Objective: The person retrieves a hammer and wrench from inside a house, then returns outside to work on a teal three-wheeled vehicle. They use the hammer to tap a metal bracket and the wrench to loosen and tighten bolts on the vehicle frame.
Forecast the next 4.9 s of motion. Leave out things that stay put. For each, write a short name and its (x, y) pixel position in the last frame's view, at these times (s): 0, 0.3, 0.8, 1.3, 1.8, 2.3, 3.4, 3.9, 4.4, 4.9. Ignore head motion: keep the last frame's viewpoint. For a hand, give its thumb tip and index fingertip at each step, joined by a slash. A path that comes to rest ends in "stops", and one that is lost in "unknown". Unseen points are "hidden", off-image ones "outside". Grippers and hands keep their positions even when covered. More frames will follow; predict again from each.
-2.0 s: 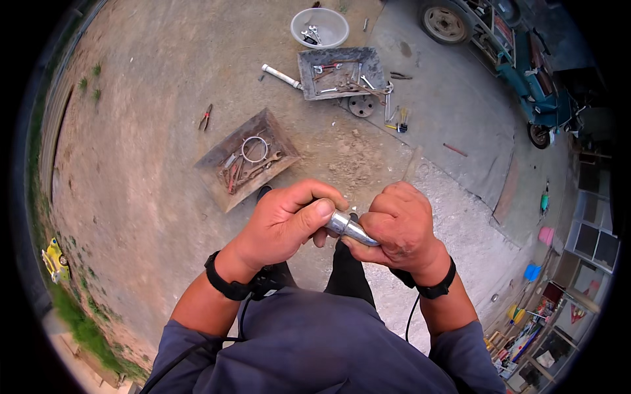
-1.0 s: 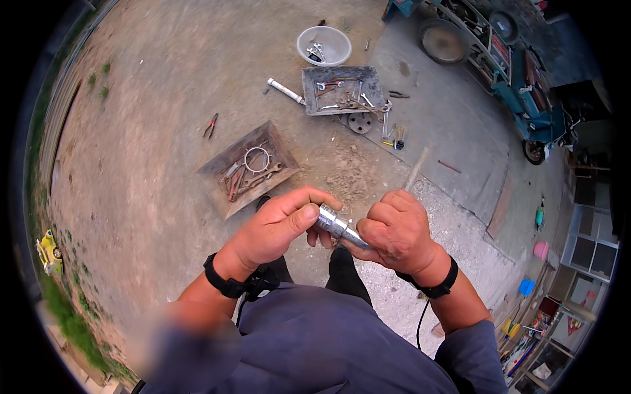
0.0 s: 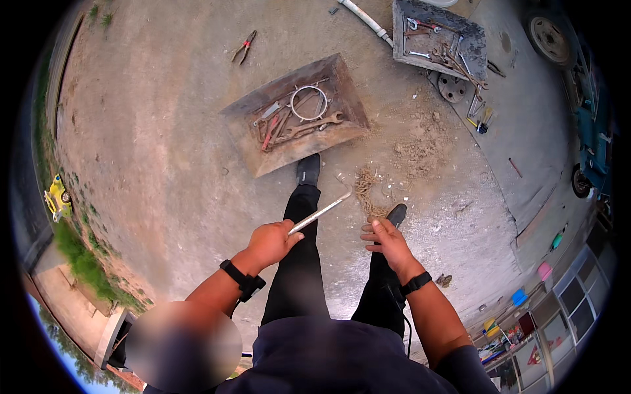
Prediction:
L-shaped steel socket wrench: (315, 216) (287, 161) (289, 156) (315, 138) (315, 138) hidden hidden hidden hidden hidden
left hand: (301, 237)/(289, 234) (281, 177)/(271, 181) (268, 185)/(264, 182) (425, 275)/(430, 248) (436, 238)/(441, 214) (501, 232)/(500, 207) (578, 213)/(578, 199) (590, 202)/(590, 193) (590, 213)/(590, 205) (590, 219)/(590, 212)
right hand: (376, 221)/(368, 221) (376, 233)/(372, 234) (380, 236)/(375, 235) (404, 246)/(374, 232) (497, 307)/(487, 288) (491, 305)/(481, 296) (557, 271)/(552, 265) (558, 273)/(553, 268) (559, 270)/(554, 265) (568, 268)/(563, 264)

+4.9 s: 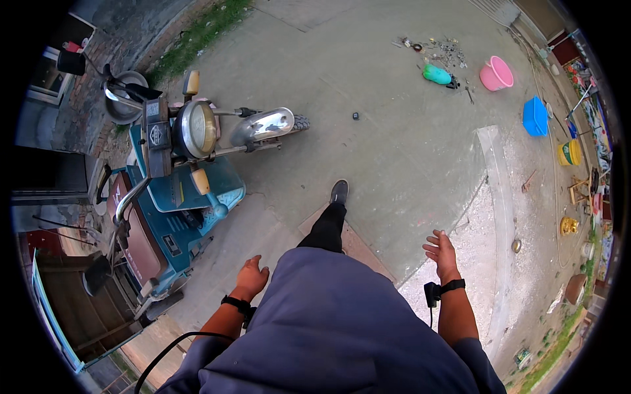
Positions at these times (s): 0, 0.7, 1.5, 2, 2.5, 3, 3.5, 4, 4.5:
left hand: (265, 269)/(258, 256) (319, 105)/(310, 98) outside outside outside outside outside outside outside
right hand: (443, 232)/(434, 232) (470, 140)/(461, 148) (461, 39)/(455, 48) outside/(432, 1) outside outside outside outside outside

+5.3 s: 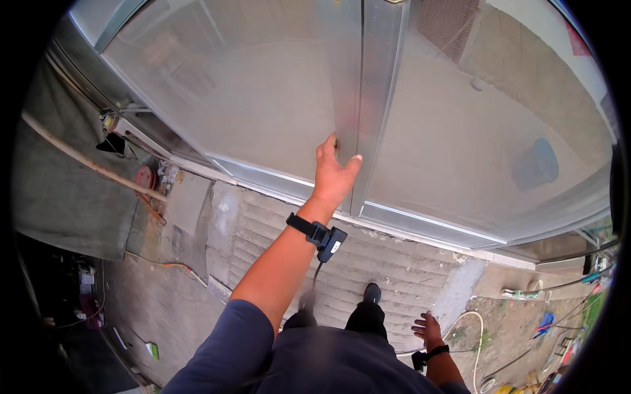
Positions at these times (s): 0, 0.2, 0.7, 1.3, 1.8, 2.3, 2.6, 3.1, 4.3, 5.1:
aluminium-framed screen door: (251, 84) (224, 93) (89, 265) (83, 239) (64, 167) (64, 167) (64, 167) hidden hidden hidden
left hand: (358, 156)/(333, 134) (342, 178)/(317, 161) (215, 323)/(212, 319) (176, 342)/(182, 344) (198, 242)/(203, 248) (233, 87)/(232, 94) (222, 76)/(221, 84) (207, 71)/(207, 81) (197, 26)/(197, 30) (169, 46)/(168, 50)
right hand: (430, 310)/(422, 313) (451, 271)/(444, 276) (344, 210)/(343, 215) (296, 144)/(303, 157) (331, 94)/(335, 110) (347, 56)/(348, 73) (346, 40)/(346, 56) (311, 15)/(315, 27) (233, 6)/(238, 12) (193, 23)/(196, 26)

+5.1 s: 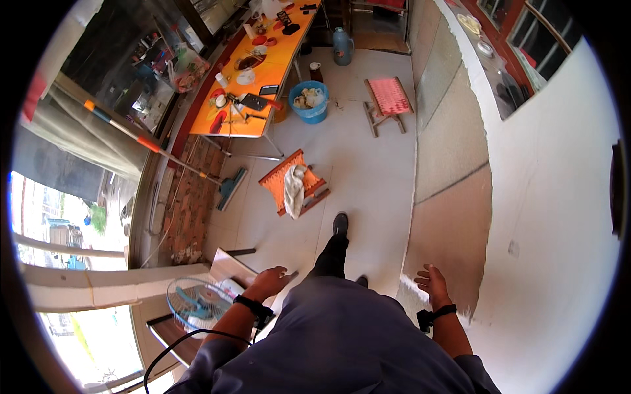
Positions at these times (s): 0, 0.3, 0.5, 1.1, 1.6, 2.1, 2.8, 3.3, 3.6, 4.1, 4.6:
left hand: (289, 276)/(284, 270) (293, 216)/(289, 213) (298, 179)/(293, 180) (323, 113)/(318, 116) (335, 84)/(332, 88) (323, 91)/(319, 97) (326, 118)/(321, 126) (320, 170)/(315, 179) (345, 201)/(344, 211) (348, 258)/(347, 265) (336, 314)/(338, 318)
right hand: (431, 266)/(424, 267) (438, 221)/(432, 227) (436, 190)/(430, 198) (435, 139)/(429, 147) (439, 133)/(433, 147) (424, 82)/(421, 93) (425, 97)/(424, 110) (374, 72)/(376, 84) (338, 82)/(342, 92) (273, 135)/(273, 136) (172, 189)/(166, 183)

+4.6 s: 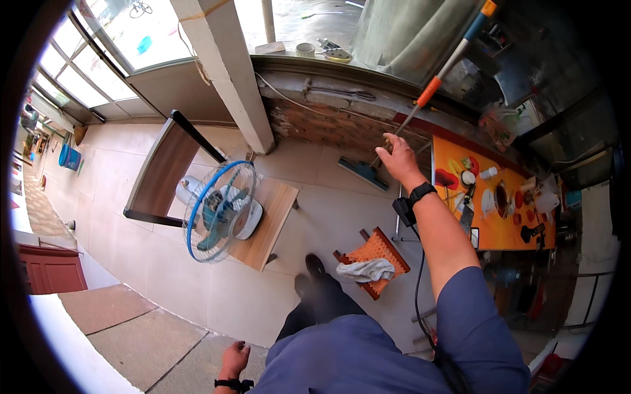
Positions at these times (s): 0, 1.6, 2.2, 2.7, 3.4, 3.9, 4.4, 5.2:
thin metal hammer-like tool with T-shaped head: hidden (363, 59) (35, 172) (67, 268) (68, 211) (88, 240) (70, 190) (75, 231)
left hand: (248, 347)/(242, 343) (231, 340)/(230, 338) (158, 340)/(160, 337) (78, 264)/(91, 259) (70, 215)/(72, 214) (88, 243)/(92, 249) (69, 193)/(71, 200) (76, 238)/(77, 240)
right hand: (379, 149)/(385, 136) (353, 37)/(356, 36) unknown

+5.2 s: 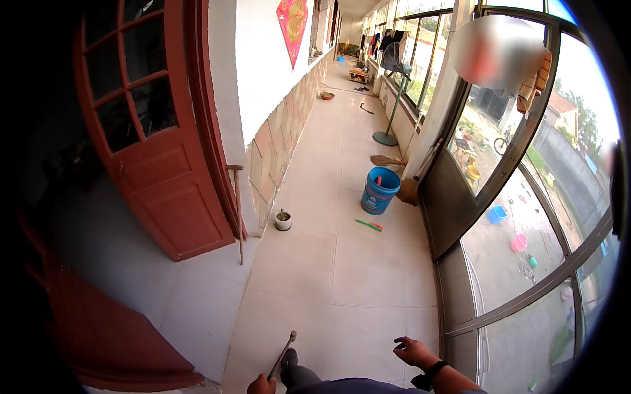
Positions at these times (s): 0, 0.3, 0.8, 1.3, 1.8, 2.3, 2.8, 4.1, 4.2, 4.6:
aluminium-framed screen door: (552, 315) (552, 315) (552, 315) (552, 315) (566, 336) (568, 339) (566, 348) (531, 376) (528, 376) (522, 384)
thin metal hammer-like tool with T-shaped head: (280, 360) (256, 341) (289, 336) (373, 334) (440, 316) (483, 320) (510, 323) (498, 284) (498, 280) (497, 266)
left hand: (269, 378)/(266, 379) (246, 366)/(245, 366) (278, 352)/(266, 352) (358, 343)/(347, 339) (430, 320)/(422, 316) (479, 320)/(473, 316) (508, 323)/(502, 321) (498, 286)/(492, 287) (497, 281)/(491, 281) (497, 267)/(492, 266)
right hand: (395, 351)/(397, 342) (369, 330)/(371, 320) (414, 359)/(418, 352) (516, 356)/(527, 350) (563, 316)/(576, 306) (573, 313)/(583, 304) unknown

